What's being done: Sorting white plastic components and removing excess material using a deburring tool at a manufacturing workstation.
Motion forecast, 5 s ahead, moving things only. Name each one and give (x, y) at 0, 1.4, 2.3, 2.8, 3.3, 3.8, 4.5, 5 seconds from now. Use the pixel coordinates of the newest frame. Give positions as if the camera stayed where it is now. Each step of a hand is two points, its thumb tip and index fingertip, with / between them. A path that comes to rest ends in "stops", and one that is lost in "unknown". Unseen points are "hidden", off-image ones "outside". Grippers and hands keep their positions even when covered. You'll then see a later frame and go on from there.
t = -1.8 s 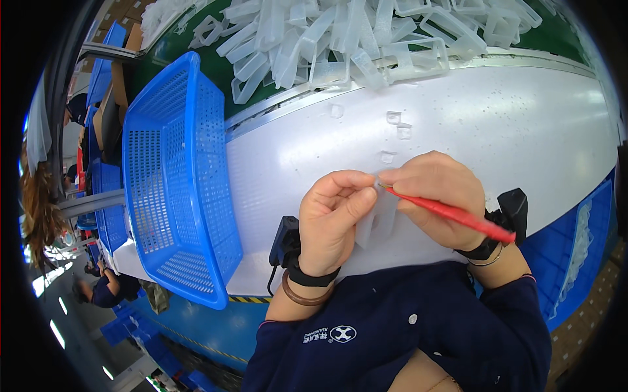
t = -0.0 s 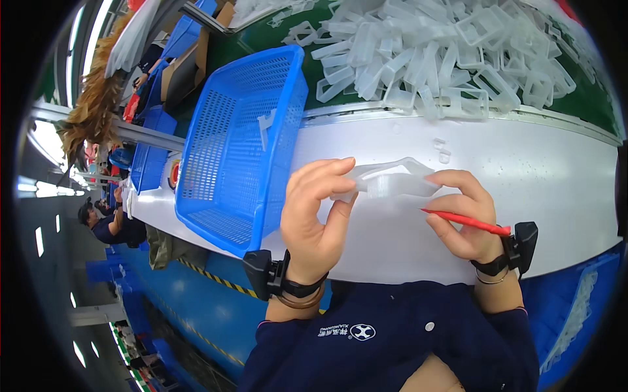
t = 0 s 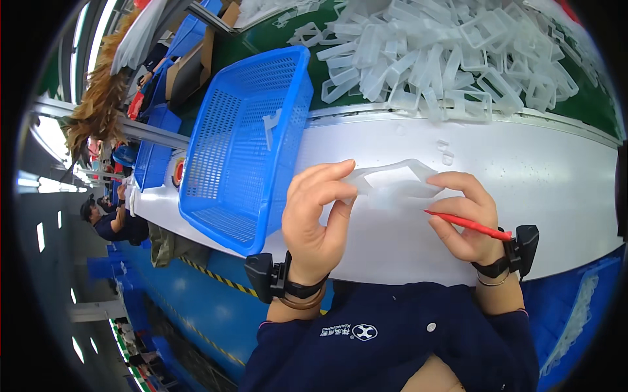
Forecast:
red deburring knife: (469, 224) (490, 191) (483, 190) (494, 190) (493, 187) (483, 191) (528, 168) (484, 188)
translucent plastic case: (391, 180) (237, 156) stops
translucent plastic case: hidden (409, 157) (412, 173) (414, 184) (403, 191) (410, 202) (416, 221) (412, 219)
translucent square plastic scrap: hidden hidden hidden (454, 161) (438, 138) stops
left hand: (351, 196)/(348, 185) (402, 167)/(388, 130) (414, 183)/(403, 146) (405, 178)/(391, 143) (406, 181)/(398, 144) (416, 192)/(412, 155) (421, 204)/(424, 174) (419, 196)/(421, 182)
right hand: (432, 219)/(436, 211) (456, 184)/(457, 172) (445, 187)/(443, 174) (472, 162)/(479, 150) (457, 187)/(458, 176) (443, 192)/(446, 182) (488, 152)/(493, 143) (446, 188)/(448, 177)

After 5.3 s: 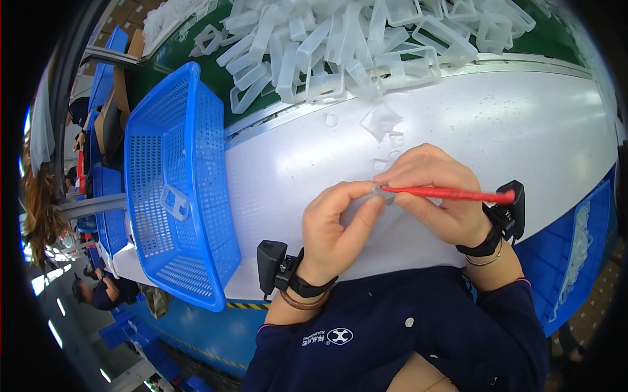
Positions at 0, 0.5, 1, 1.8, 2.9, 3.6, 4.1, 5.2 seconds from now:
red deburring knife: (446, 193) (445, 203) (429, 185) (453, 219) (462, 180) (462, 183) (451, 182) (448, 175)
translucent plastic case: (377, 213) (383, 216) (334, 171) (334, 210) (190, 210) stops
translucent plastic case: hidden hidden hidden hidden (250, 87) (371, 189) (379, 202) (370, 196)
left hand: (375, 203)/(373, 189) (372, 200)/(374, 191) (292, 179)/(286, 144) (265, 266)/(265, 277) (267, 100)/(255, 82) (369, 181)/(361, 159) (375, 195)/(373, 177) (365, 194)/(355, 154)
right hand: (393, 201)/(394, 186) (404, 177)/(408, 158) (417, 202)/(403, 210) (406, 246)/(405, 240) (419, 177)/(416, 165) (411, 186)/(408, 170) (405, 187)/(402, 176) (400, 189)/(401, 180)

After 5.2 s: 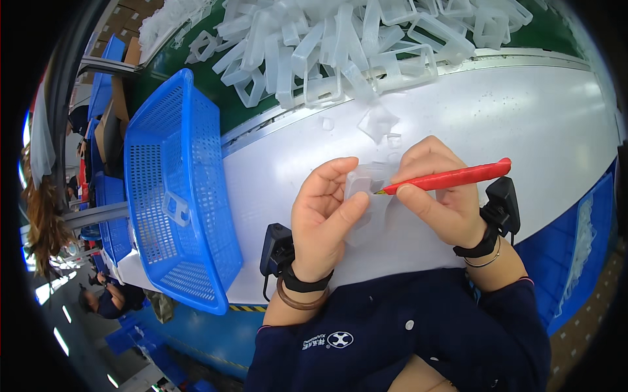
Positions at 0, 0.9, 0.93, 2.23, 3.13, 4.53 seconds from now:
red deburring knife: (447, 178) (508, 129) (492, 129) (447, 212) (472, 168) (438, 187)
translucent plastic case: (369, 201) (361, 197) (355, 192) (350, 207) (165, 157) (165, 157)
translucent plastic case: hidden hidden hidden hidden (348, 121) (376, 213)
left hand: (364, 200)/(352, 160) (357, 201)/(344, 160) (348, 194)/(333, 154) (292, 253)/(281, 258) (333, 143)/(333, 136) (374, 210)/(369, 198)
right hand: (398, 194)/(400, 185) (461, 127)/(457, 118) (454, 132)/(447, 125) (401, 236)/(401, 230) (435, 177)/(431, 170) (393, 204)/(389, 192)

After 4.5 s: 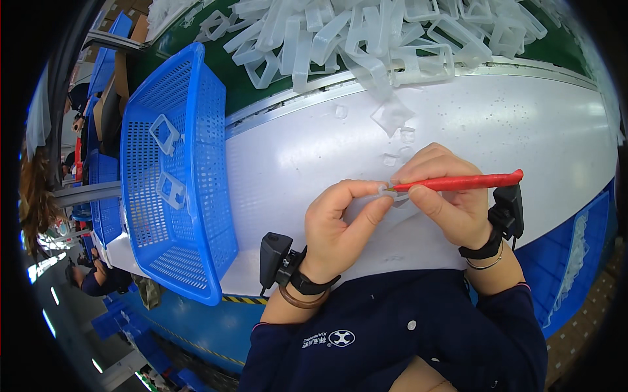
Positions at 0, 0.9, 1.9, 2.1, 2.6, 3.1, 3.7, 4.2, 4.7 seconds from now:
red deburring knife: (455, 182) (446, 165) (481, 174) (490, 144) (498, 139) (455, 169) (467, 178) (501, 184) (473, 175)
translucent plastic case: (381, 208) (348, 171) (199, 194) (137, 189) (177, 211) stops
translucent plastic case: hidden hidden hidden hidden (357, 109) (389, 171) (385, 196) (391, 205) (383, 205)
left hand: (384, 202)/(380, 189) (296, 150)/(306, 127) (176, 255)/(156, 257) (168, 196)/(144, 174) (374, 120)/(356, 81) (369, 194)/(347, 130) (378, 201)/(354, 151) (376, 203)/(372, 164) (384, 197)/(384, 176)
right hand: (409, 197)/(405, 183) (437, 182)/(421, 190) (460, 193)/(440, 195) (466, 148)/(449, 147) (470, 136)/(458, 134) (428, 197)/(418, 194) (421, 191)/(419, 180) (457, 143)/(467, 129) (423, 185)/(424, 173)

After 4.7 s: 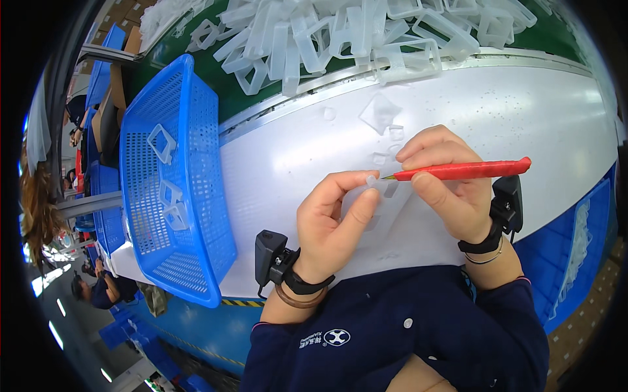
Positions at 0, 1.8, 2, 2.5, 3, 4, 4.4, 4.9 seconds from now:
red deburring knife: (459, 171) (457, 161) (449, 158) (456, 137) (461, 135) (468, 143) (439, 190) (440, 190)
translucent plastic case: (373, 204) (347, 143) (334, 150) (146, 199) (155, 203) stops
translucent plastic case: hidden hidden hidden hidden (301, 55) (372, 178) (372, 207) (372, 204)
left hand: (372, 196)/(372, 175) (282, 149)/(283, 116) (294, 181)/(273, 143) (156, 219)/(122, 205) (305, 67)/(310, 49) (360, 185)/(348, 152) (380, 197)/(372, 177) (380, 194)/(371, 177)
right hand: (409, 182)/(409, 171) (458, 159)/(441, 179) (450, 153)/(435, 176) (441, 138)/(427, 146) (439, 138)/(425, 142) (446, 140)/(433, 137) (386, 201)/(383, 186) (386, 198)/(385, 184)

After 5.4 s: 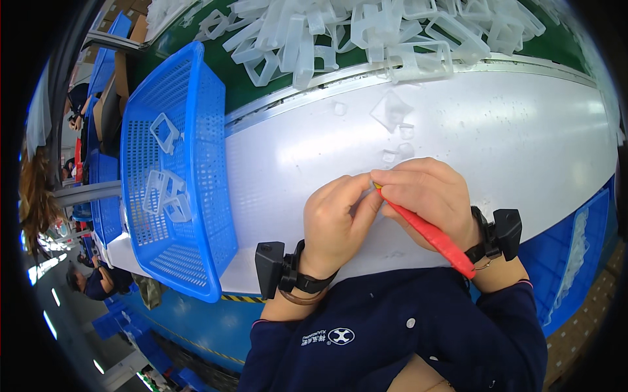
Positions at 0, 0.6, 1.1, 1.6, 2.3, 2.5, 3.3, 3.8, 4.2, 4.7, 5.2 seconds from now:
red deburring knife: (426, 228) (473, 128) (449, 160) (436, 168) (463, 139) (463, 165) (462, 193) (428, 230) (506, 133) (463, 178) (433, 225)
translucent plastic case: (373, 208) (357, 181) (347, 152) (147, 209) (177, 230) stops
translucent plastic case: hidden hidden hidden hidden (326, 84) (380, 165) (379, 196) (375, 191) (390, 204) (378, 204) (376, 203)
left hand: (376, 192)/(374, 178) (340, 167)/(345, 142) (304, 142)/(317, 118) (156, 239)/(119, 225) (311, 85)/(311, 73) (380, 169)/(373, 149) (379, 211)/(368, 157) (380, 199)/(372, 154) (388, 206)/(387, 170) (385, 196)/(385, 177) (380, 191)/(379, 177)
right hand: (386, 207)/(388, 190) (442, 135)/(434, 133) (453, 151)/(431, 173) (419, 172)/(407, 185) (437, 142)/(423, 144) (428, 191)/(419, 182) (408, 201)/(408, 192) (394, 204)/(398, 191) (464, 131)/(460, 124) (412, 185)/(409, 175) (395, 201)/(397, 184)

